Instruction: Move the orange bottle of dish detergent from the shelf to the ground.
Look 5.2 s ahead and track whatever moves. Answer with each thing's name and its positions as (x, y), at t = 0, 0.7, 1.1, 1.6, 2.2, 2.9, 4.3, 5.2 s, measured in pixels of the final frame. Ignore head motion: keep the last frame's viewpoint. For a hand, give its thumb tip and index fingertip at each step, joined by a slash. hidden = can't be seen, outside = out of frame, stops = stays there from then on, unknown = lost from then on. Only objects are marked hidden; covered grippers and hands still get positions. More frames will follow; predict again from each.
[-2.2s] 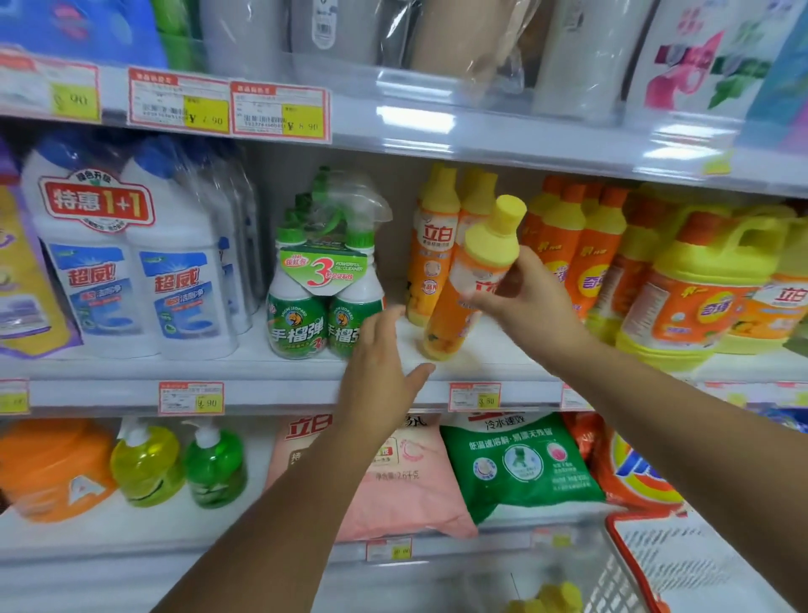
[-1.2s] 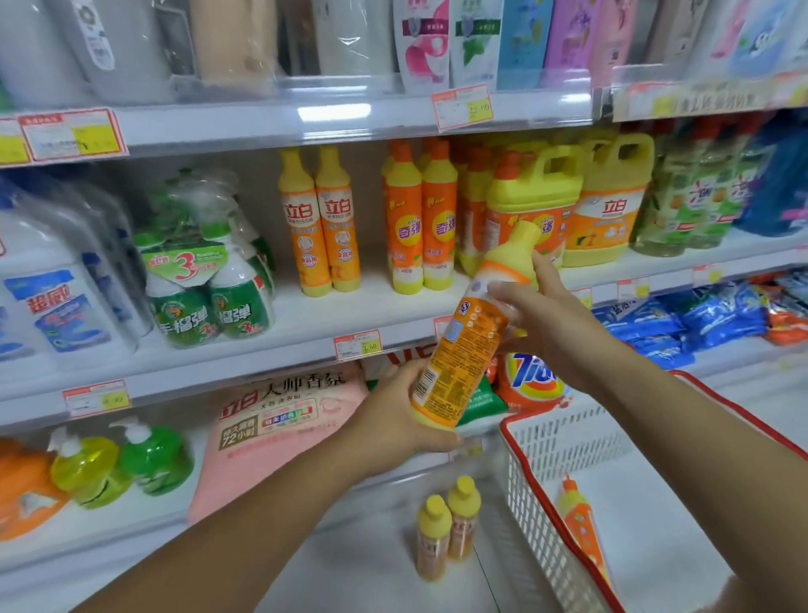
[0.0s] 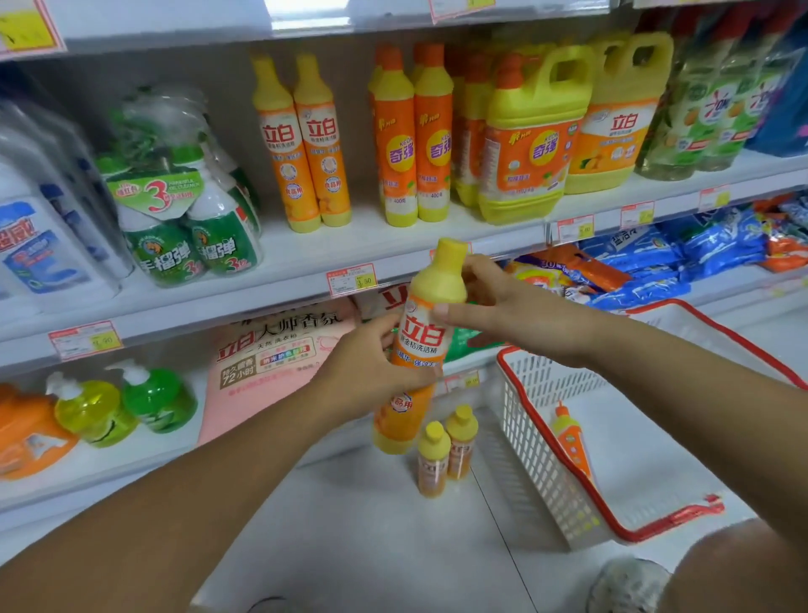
orange dish detergent bottle with yellow cap: (419, 348) (387, 462) (392, 466) (395, 473) stops
orange dish detergent bottle with yellow cap: (322, 142) (322, 142) (322, 142) (322, 142) (322, 142) (324, 154) (482, 266) (498, 306)
left hand: (439, 378)/(431, 329) (405, 486)/(392, 462) (413, 488)/(395, 464) (366, 440)/(366, 396) (320, 275)/(302, 243) (323, 270)/(302, 235) (472, 381)/(460, 313) (486, 385)/(474, 324)
right hand: (433, 309)/(434, 270) (519, 438)/(525, 394) (518, 437)/(524, 393) (503, 409)/(514, 380) (354, 216)/(360, 195) (327, 196)/(344, 152) (471, 227)/(492, 188) (498, 257)/(502, 235)

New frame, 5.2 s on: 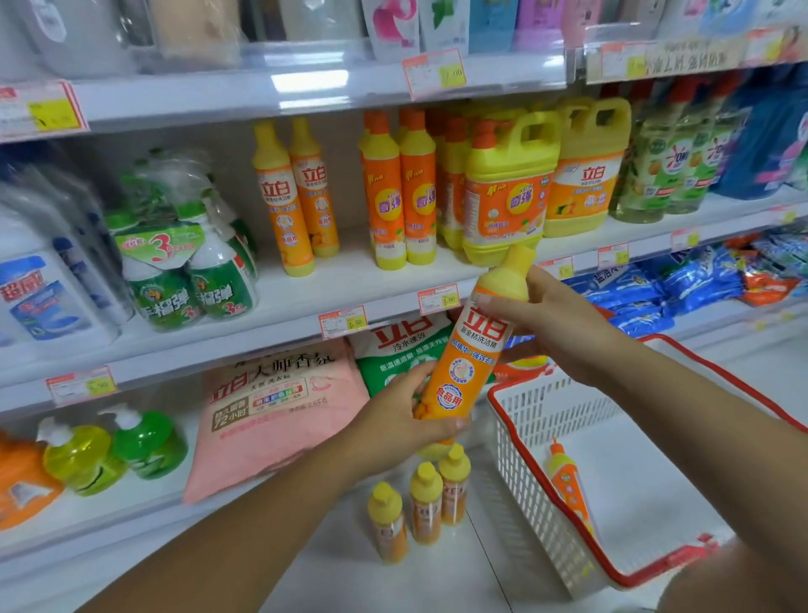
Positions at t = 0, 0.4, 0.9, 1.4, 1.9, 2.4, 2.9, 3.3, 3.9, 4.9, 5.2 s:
orange dish detergent bottle with yellow cap: (475, 348) (477, 465) (467, 516) (472, 525) stops
orange dish detergent bottle with yellow cap: (283, 200) (283, 200) (283, 200) (283, 200) (283, 200) (292, 202) (370, 215) (423, 279) (449, 293) (445, 339) (439, 420)
left hand: (469, 424)/(457, 364) (405, 493)/(399, 449) (399, 524)/(392, 478) (374, 418)/(367, 375) (288, 338)/(279, 310) (285, 332)/(280, 306) (332, 323)/(305, 248) (401, 390)/(377, 318) (447, 393)/(426, 306) (444, 425)/(432, 356) (411, 485)/(406, 422)
right hand: (475, 301)/(479, 280) (465, 459)/(473, 431) (473, 530)/(470, 504) (442, 463)/(448, 436) (309, 275)/(316, 245) (274, 229)/(298, 198) (337, 254)/(351, 217) (404, 264)/(422, 234) (437, 270)/(465, 226) (441, 302)/(454, 272) (427, 412)/(444, 351)

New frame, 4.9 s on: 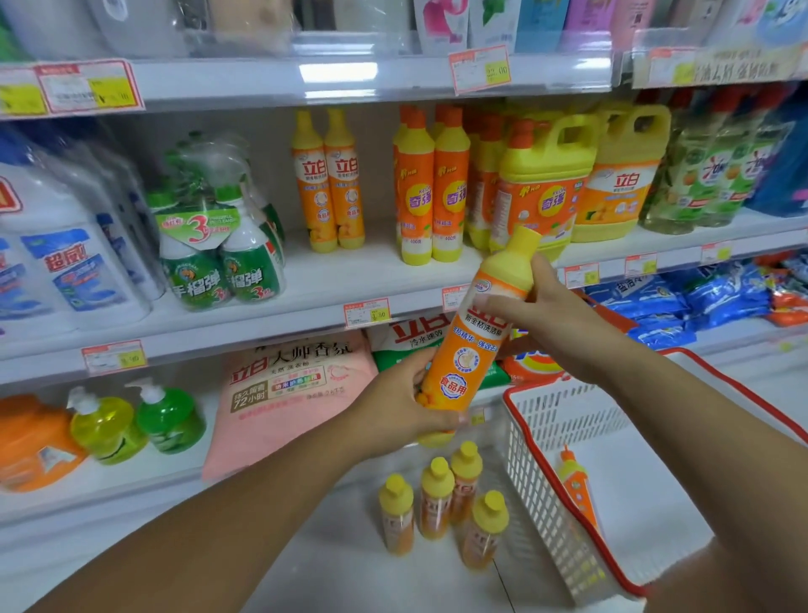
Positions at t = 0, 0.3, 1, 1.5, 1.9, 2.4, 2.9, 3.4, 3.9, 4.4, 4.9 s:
orange dish detergent bottle with yellow cap: (476, 335) (464, 414) (438, 535) (440, 551) (441, 540) stops
orange dish detergent bottle with yellow cap: (345, 178) (345, 178) (345, 178) (345, 178) (345, 178) (345, 178) (346, 181) (363, 213) (362, 291) (382, 275) (377, 293)
left hand: (468, 421)/(459, 351) (427, 478)/(425, 416) (392, 529)/(395, 473) (393, 501)/(393, 448) (353, 397)/(345, 347) (339, 250)/(317, 218) (342, 246)/(320, 215) (358, 278)/(356, 238) (369, 400)/(367, 321) (382, 366)/(363, 291) (376, 383)/(360, 313)
right hand: (475, 299)/(488, 270) (451, 407)/(471, 348) (438, 547)/(428, 509) (433, 552)/(442, 507) (450, 402)/(457, 376) (356, 236)/(359, 208) (336, 220)/(354, 194) (346, 254)/(352, 240) (361, 255)/(396, 207) (379, 248)/(411, 215) (377, 260)/(405, 232)

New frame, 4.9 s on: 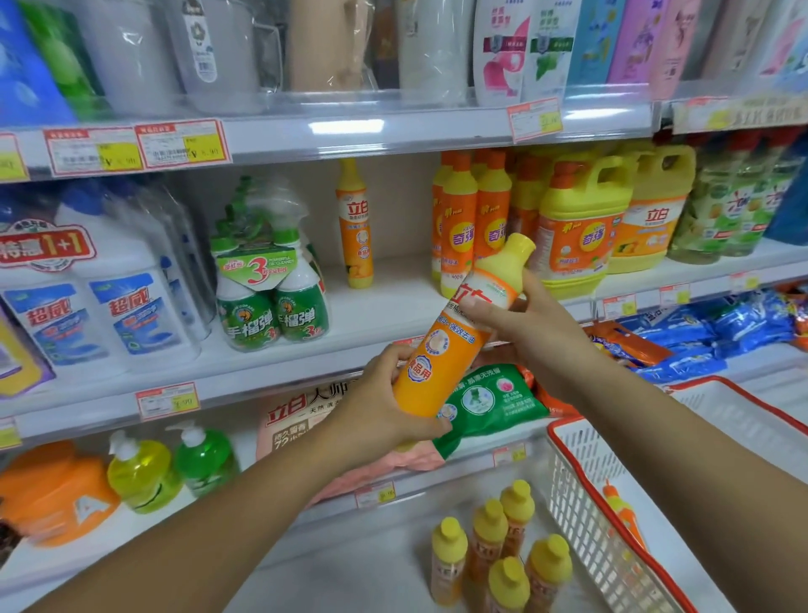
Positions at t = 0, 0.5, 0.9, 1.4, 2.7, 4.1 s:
orange dish detergent bottle with yellow cap: (460, 335) (458, 328) (449, 283) (411, 240) (389, 218) (391, 218)
orange dish detergent bottle with yellow cap: (355, 224) (355, 224) (355, 224) (355, 224) (355, 224) (422, 276)
left hand: (457, 425)/(430, 352) (449, 423)/(439, 362) (425, 363)/(413, 311) (393, 342)/(384, 319) (351, 351)/(348, 331) (446, 390)/(428, 335)
right hand: (461, 303)/(473, 272) (467, 310)/(466, 252) (416, 327)/(427, 297) (397, 273)/(414, 235) (356, 263)/(371, 255) (404, 364)/(413, 300)

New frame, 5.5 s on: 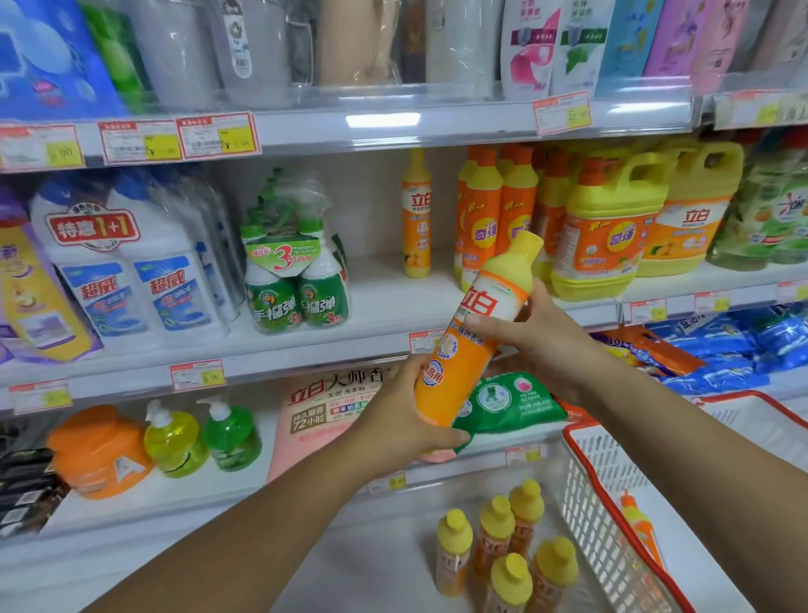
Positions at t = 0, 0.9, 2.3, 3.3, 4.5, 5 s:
orange dish detergent bottle with yellow cap: (453, 552) (453, 552) (453, 552) (453, 552) (451, 550) (405, 460)
orange dish detergent bottle with yellow cap: (508, 585) (508, 585) hidden hidden (502, 579) (500, 457)
orange dish detergent bottle with yellow cap: (476, 335) (473, 326) (393, 222) (379, 212) stops
left hand: (476, 437)/(445, 354) (477, 427)/(457, 341) (397, 330)/(391, 320) (390, 352)/(391, 314) (467, 569)/(454, 535) (424, 463)/(409, 424)
right hand: (463, 323)/(481, 278) (447, 346)/(464, 304) (385, 264)/(407, 239) (425, 271)/(430, 265) (491, 598)/(506, 568) (483, 445)/(506, 416)

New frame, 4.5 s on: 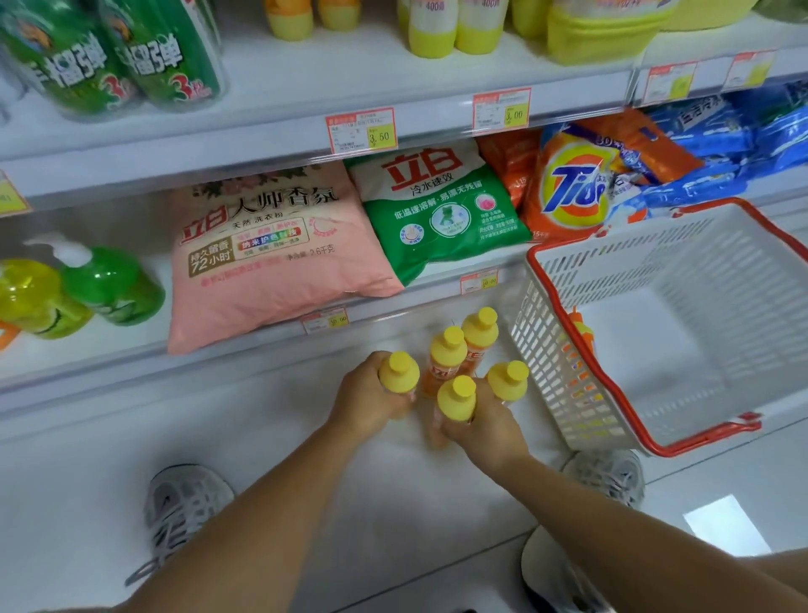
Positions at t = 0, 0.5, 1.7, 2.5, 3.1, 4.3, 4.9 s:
orange dish detergent bottle with yellow cap: (399, 382) (327, 297) (207, 139) (213, 150) (195, 126) outside outside
orange dish detergent bottle with yellow cap: (452, 409) (464, 289) outside outside stops
left hand: (415, 397)/(402, 368) (353, 304)/(325, 251) (210, 85)/(184, 49) (213, 90)/(185, 58) (196, 72)/(169, 32) (310, 129)/(295, 98) (308, 133)/(296, 101)
right hand: (439, 419)/(455, 391) (436, 274)/(471, 232) outside outside (266, 115)/(260, 43) outside outside

